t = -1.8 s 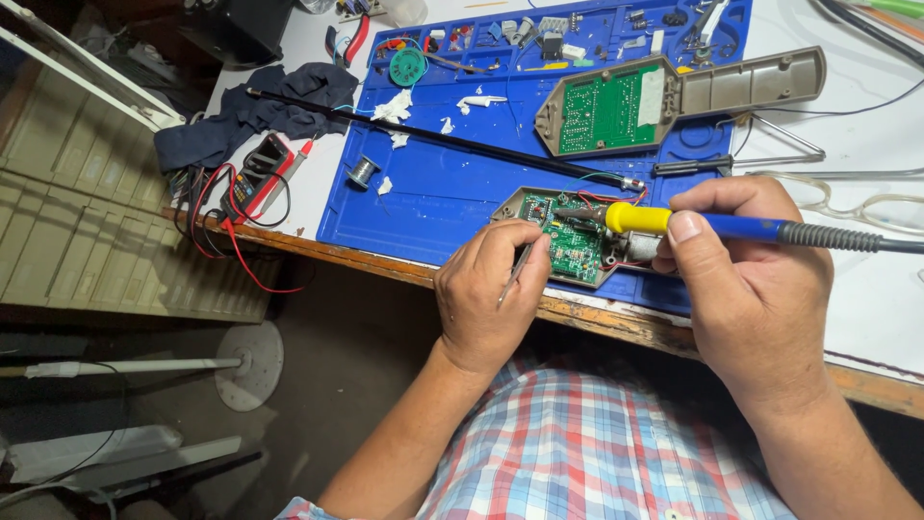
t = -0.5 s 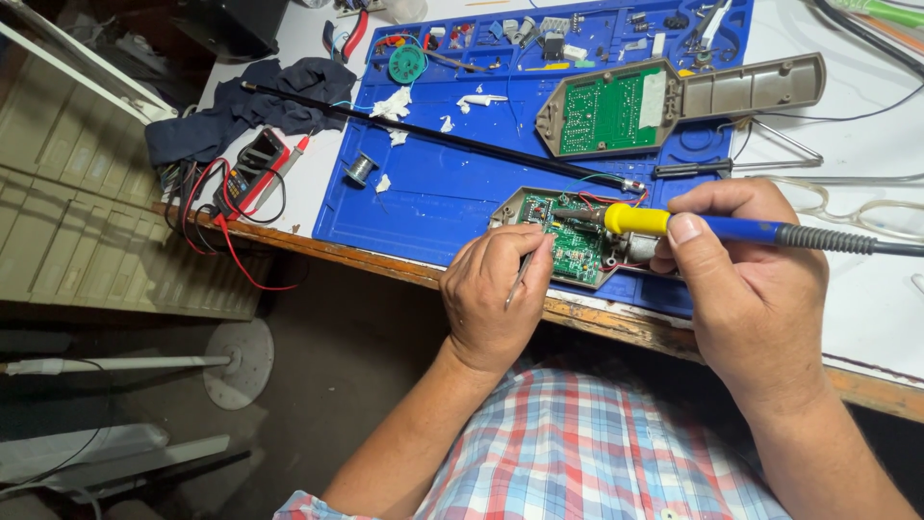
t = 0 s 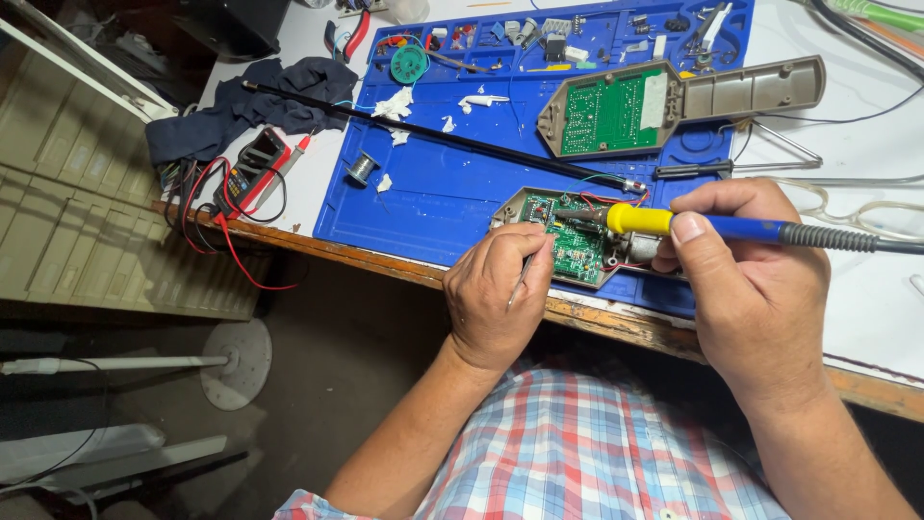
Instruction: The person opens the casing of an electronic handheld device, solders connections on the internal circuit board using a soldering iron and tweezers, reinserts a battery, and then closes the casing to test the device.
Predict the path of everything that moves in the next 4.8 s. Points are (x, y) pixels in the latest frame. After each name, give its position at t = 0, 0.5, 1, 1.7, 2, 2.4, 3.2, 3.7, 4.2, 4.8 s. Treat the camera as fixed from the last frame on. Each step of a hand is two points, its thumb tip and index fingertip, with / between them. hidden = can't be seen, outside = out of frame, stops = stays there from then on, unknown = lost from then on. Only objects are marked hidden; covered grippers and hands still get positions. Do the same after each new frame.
yellow and blue soldering iron: (693, 224) (697, 224) (700, 223) (699, 227) (700, 226) (700, 227) (720, 224) (834, 245) outside outside
metal tweezers: (523, 270) (525, 270) (528, 271) (531, 266) (531, 266) (529, 270) (515, 266) (475, 254) (504, 232) (514, 200)
left hand: (547, 236)/(541, 244) (544, 237)/(541, 242) (545, 237)/(542, 241) (542, 235)/(543, 239) (544, 235)/(545, 239) (543, 237)/(547, 239) (546, 236)/(531, 231) (496, 223)/(499, 208) (493, 228)/(515, 200) (533, 224)/(533, 196)
right hand: (685, 218)/(683, 210) (689, 217)/(684, 209) (691, 215)/(688, 207) (693, 218)/(691, 211) (693, 219)/(690, 211) (692, 219)/(690, 211) (713, 217)/(713, 206) (865, 241)/(872, 226) outside outside

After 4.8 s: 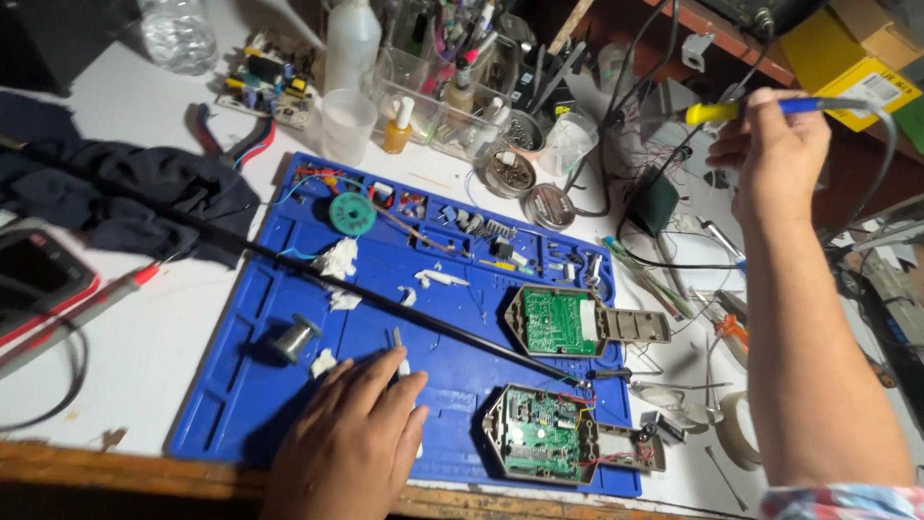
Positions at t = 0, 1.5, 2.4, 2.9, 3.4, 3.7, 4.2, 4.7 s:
metal tweezers: (406, 384) (399, 329) (341, 322) stops
black 9V battery: (663, 428) (663, 428) (624, 376) (641, 392) (652, 402) (624, 408) stops
left hand: (422, 410)/(421, 378) (411, 350)/(410, 316) (611, 462)/(601, 474) (586, 379)/(578, 386) (610, 388)/(614, 383) (620, 402)/(615, 398) (616, 403)/(606, 406) (623, 405)/(609, 410)

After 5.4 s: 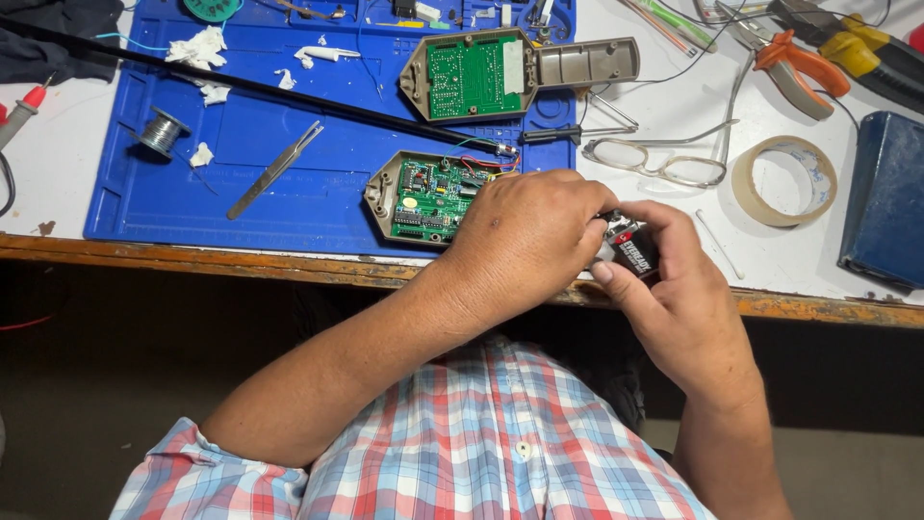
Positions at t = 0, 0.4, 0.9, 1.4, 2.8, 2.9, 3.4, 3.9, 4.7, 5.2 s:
black 9V battery: (632, 248) (628, 240) (623, 242) (623, 239) (592, 239) (573, 239) (526, 236) (530, 228) (533, 234) (537, 228)
tan casing half with component board and wires: (453, 201) (453, 201) (453, 201) (453, 201) (454, 229) (452, 230) (453, 229) (455, 223) (454, 225) (462, 217)
left hand: (592, 223)/(602, 212) (597, 219)/(606, 211) (596, 221)/(606, 225) (598, 228)/(603, 230) (438, 257)/(427, 200) (436, 262)/(421, 200) (448, 263)/(429, 204) (449, 261)/(428, 203) (410, 272)/(384, 207) (414, 264)/(390, 200)
right hand: (604, 265)/(623, 211) (628, 243)/(623, 286) (628, 241)/(614, 272) (628, 240)/(611, 269) (600, 246)/(602, 208) (587, 249)/(588, 209) (560, 252)/(554, 234) (558, 254)/(561, 225) (563, 262)/(580, 204) (557, 254)/(576, 196)

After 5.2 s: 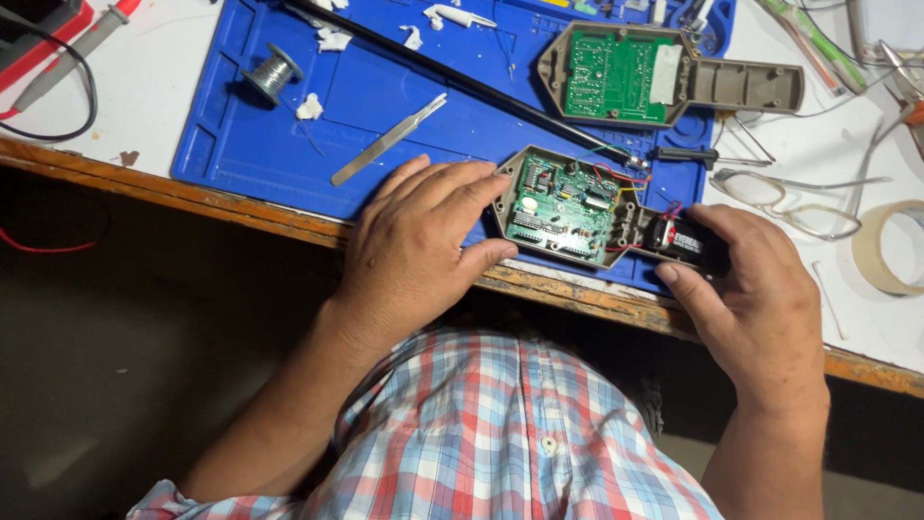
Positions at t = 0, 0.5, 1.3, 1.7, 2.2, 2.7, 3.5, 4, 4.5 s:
black 9V battery: (683, 243) (691, 232) (744, 227) (759, 243) (759, 298) (770, 246) (771, 243) (772, 251) (743, 271)
tan casing half with component board and wires: (582, 212) (582, 201) (584, 199) (579, 200) (582, 205) (612, 208) (577, 197) (598, 192) (630, 133)
left hand: (512, 251)/(507, 179) (515, 240)/(508, 171) (512, 234)/(505, 167) (508, 235)/(503, 166) (511, 238)/(502, 171) (606, 262)/(618, 221) (667, 271)/(684, 237) (713, 250)/(696, 228) (734, 210)/(710, 184)
right hand: (665, 267)/(697, 210) (653, 240)/(682, 206) (738, 222)/(752, 187) (732, 248)/(748, 220) (736, 311)/(742, 276) (755, 254)/(777, 225) (755, 250)/(768, 208) (762, 264)/(762, 209) (744, 250)/(744, 255)

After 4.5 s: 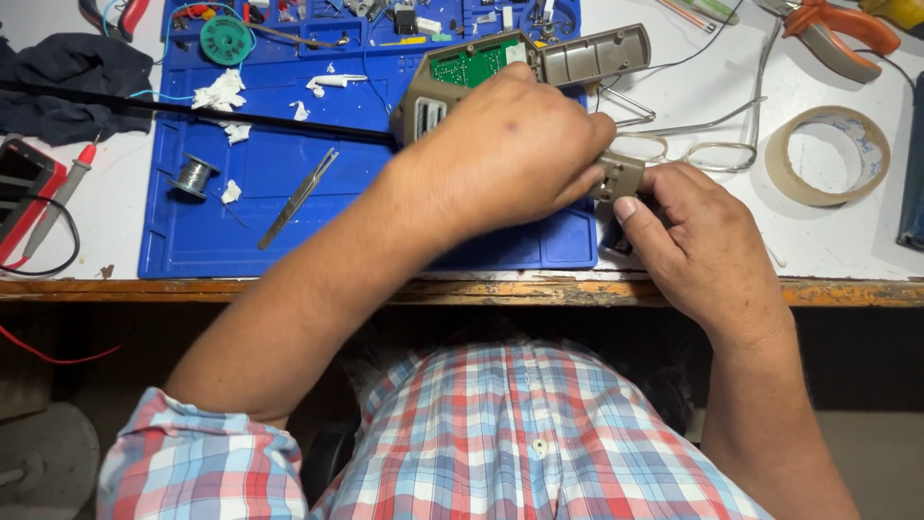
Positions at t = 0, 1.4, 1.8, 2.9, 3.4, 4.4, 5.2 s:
black 9V battery: (635, 225) (641, 224) (636, 230) hidden hidden (582, 215) hidden
tan casing half with component board and wires: (488, 131) (486, 156) (478, 168) (452, 227) (459, 220) (453, 197) (451, 197)
small tan battery cover: hidden (571, 180) (525, 258) (337, 297) (416, 79) (654, 87) (654, 87)
left hand: (599, 173)/(574, 155) (589, 222)/(586, 237) (533, 245)/(529, 235) (365, 293)/(375, 289) (430, 71)/(428, 89) (565, 231)/(579, 192) (571, 197)/(555, 191)
right hand: (627, 206)/(635, 210) (624, 214)/(626, 200) (618, 222)/(619, 191) (612, 240)/(593, 238) (561, 220)/(569, 199) (567, 266)/(586, 185) (577, 238)/(609, 179)

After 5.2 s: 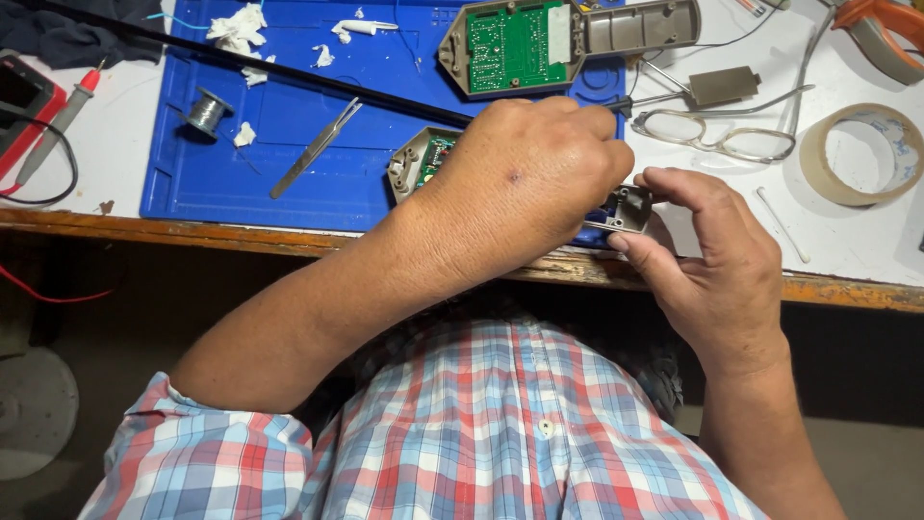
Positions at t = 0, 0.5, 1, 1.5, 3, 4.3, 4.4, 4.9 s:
black 9V battery: hidden hidden hidden hidden (621, 180) (570, 188) stops
tan casing half with component board and wires: (485, 182) (484, 180) (483, 180) (488, 180) (487, 190) (458, 208) (458, 205) (469, 207)
tan casing half with flat green board and white tape: (544, 43) (544, 43) (544, 43) (544, 43) (544, 43) (554, 55) (558, 47) (558, 62)
left hand: (611, 193)/(594, 185) (612, 194)/(591, 190) (601, 187)/(601, 177) (574, 226)/(593, 179) (574, 263)/(587, 197) (413, 190)/(394, 155) (410, 187)/(393, 155) (463, 83)/(415, 83)
right hand: (612, 236)/(654, 178) (616, 229)/(660, 172) (620, 225)/(664, 169) (620, 232)/(673, 158) (624, 192)/(624, 155) (626, 85)/(631, 19) (637, 81)/(650, 14) (645, 125)/(697, 54)

